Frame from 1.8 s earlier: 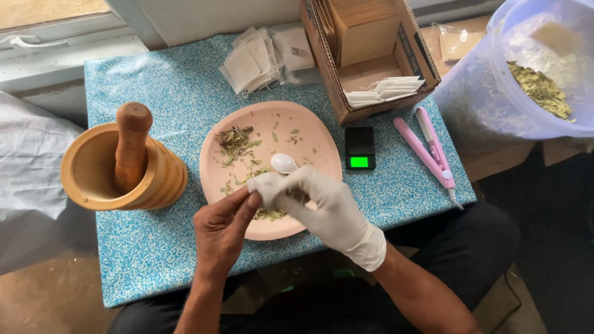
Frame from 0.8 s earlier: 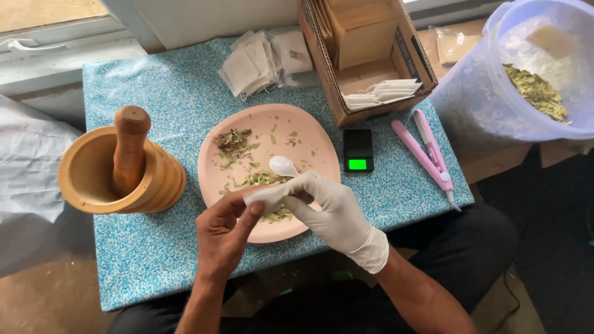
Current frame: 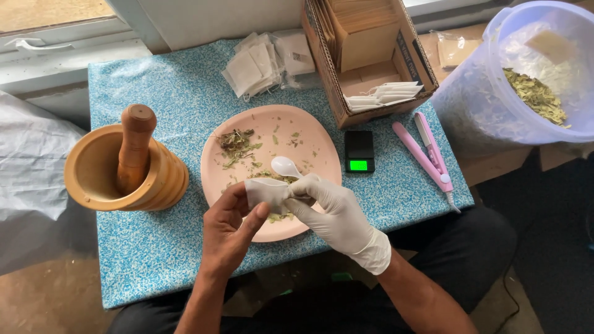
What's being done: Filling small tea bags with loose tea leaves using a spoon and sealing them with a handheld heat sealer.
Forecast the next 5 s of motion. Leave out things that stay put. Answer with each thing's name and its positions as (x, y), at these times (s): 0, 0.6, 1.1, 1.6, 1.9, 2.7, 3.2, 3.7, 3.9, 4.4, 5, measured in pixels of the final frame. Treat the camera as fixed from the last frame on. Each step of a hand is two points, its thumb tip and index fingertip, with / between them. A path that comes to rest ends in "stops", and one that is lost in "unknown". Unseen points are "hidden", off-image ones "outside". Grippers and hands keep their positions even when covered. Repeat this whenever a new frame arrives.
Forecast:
white filled tea bag: (267, 195) (236, 182) (227, 182) (228, 184) (226, 182) (229, 178) (261, 188) (242, 193) (234, 190) (272, 179) (293, 203)
pink handheld heat sealer: (426, 155) (426, 155) (426, 155) (426, 155) (426, 155) (436, 148) (354, 206) (392, 155) (417, 141) (372, 182) (334, 194)
left hand: (267, 208)/(263, 184) (226, 190)/(237, 180) (231, 190)/(231, 175) (232, 192)/(233, 175) (230, 192)/(231, 174) (231, 191)/(234, 173) (260, 203)/(269, 189) (248, 200)/(254, 180) (245, 203)/(249, 184) (255, 196)/(255, 186) (282, 210)/(271, 187)
right hand: (287, 204)/(288, 202) (426, 147)/(444, 125) (400, 166)/(388, 156) (388, 170)/(373, 163) (427, 143)/(444, 122) (427, 162)/(440, 138) (364, 216)/(342, 198) (405, 182)/(397, 127) (421, 159)/(411, 121) (386, 199)/(362, 154) (348, 211)/(338, 178)

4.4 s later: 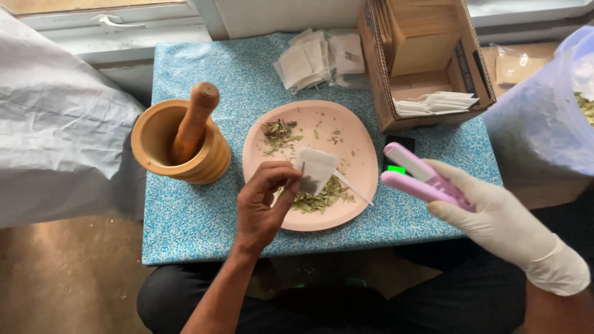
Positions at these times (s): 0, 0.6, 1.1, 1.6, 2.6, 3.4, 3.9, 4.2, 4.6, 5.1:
white filled tea bag: (316, 170) (334, 195) (339, 196) (336, 188) (329, 168) (325, 171) stops
pink handheld heat sealer: (427, 183) (377, 193) (374, 192) (373, 184) (357, 154) (351, 158) stops
left hand: (297, 183)/(299, 174) (322, 201)/(316, 177) (325, 201)/(316, 184) (319, 196)/(320, 177) (317, 169)/(323, 153) (313, 173)/(322, 159) (314, 175)/(319, 163) stops
right hand: (429, 205)/(409, 158) (384, 213)/(376, 179) (382, 210)/(372, 182) (382, 202)/(374, 174) (371, 171)/(363, 141) (364, 176)/(356, 145) (363, 178)/(354, 147) (364, 176)/(355, 146) (361, 178)/(352, 150) (365, 172)/(349, 150)

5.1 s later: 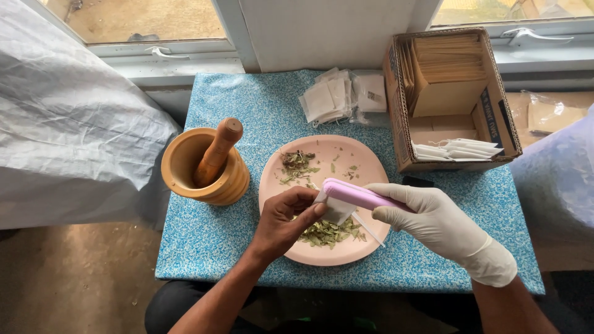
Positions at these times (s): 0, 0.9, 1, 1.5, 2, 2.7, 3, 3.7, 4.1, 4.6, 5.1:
right hand: (377, 214)/(364, 188) (369, 207)/(357, 191) (369, 208)/(358, 190) (367, 208)/(355, 191) (371, 206)/(359, 189) (368, 207)/(359, 188) (368, 210)/(361, 189) (369, 210)/(363, 188) (365, 210)/(359, 187) (361, 216)/(356, 190) (362, 216)/(358, 190)

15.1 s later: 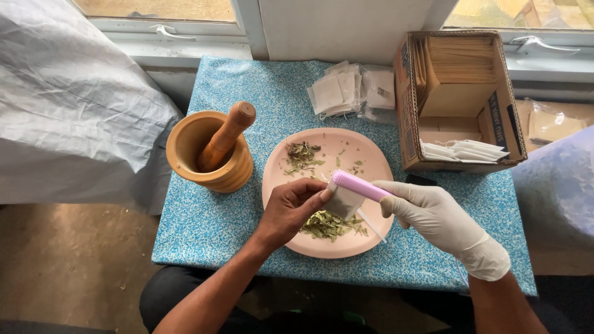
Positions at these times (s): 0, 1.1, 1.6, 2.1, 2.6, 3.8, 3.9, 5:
white filled tea bag: (343, 200) (343, 201) (342, 205) (344, 212) (320, 179) (336, 194) (346, 208) (345, 206)
pink handheld heat sealer: (372, 191) (372, 193) (371, 195) (386, 207) (484, 204) (477, 215) stops
left hand: (330, 192)/(334, 186) (331, 193)/(334, 186) (336, 197)/(339, 189) (340, 206)/(344, 202) (310, 186)/(316, 178) (320, 202)/(330, 197) (331, 213)/(339, 210) (335, 217)/(338, 215)
right hand: (379, 199)/(371, 183) (376, 201)/(369, 182) (372, 206)/(367, 181) (387, 220)/(386, 189) (477, 222)/(488, 193) (446, 216)/(447, 173) (402, 225)/(395, 164) (338, 218)/(323, 188)

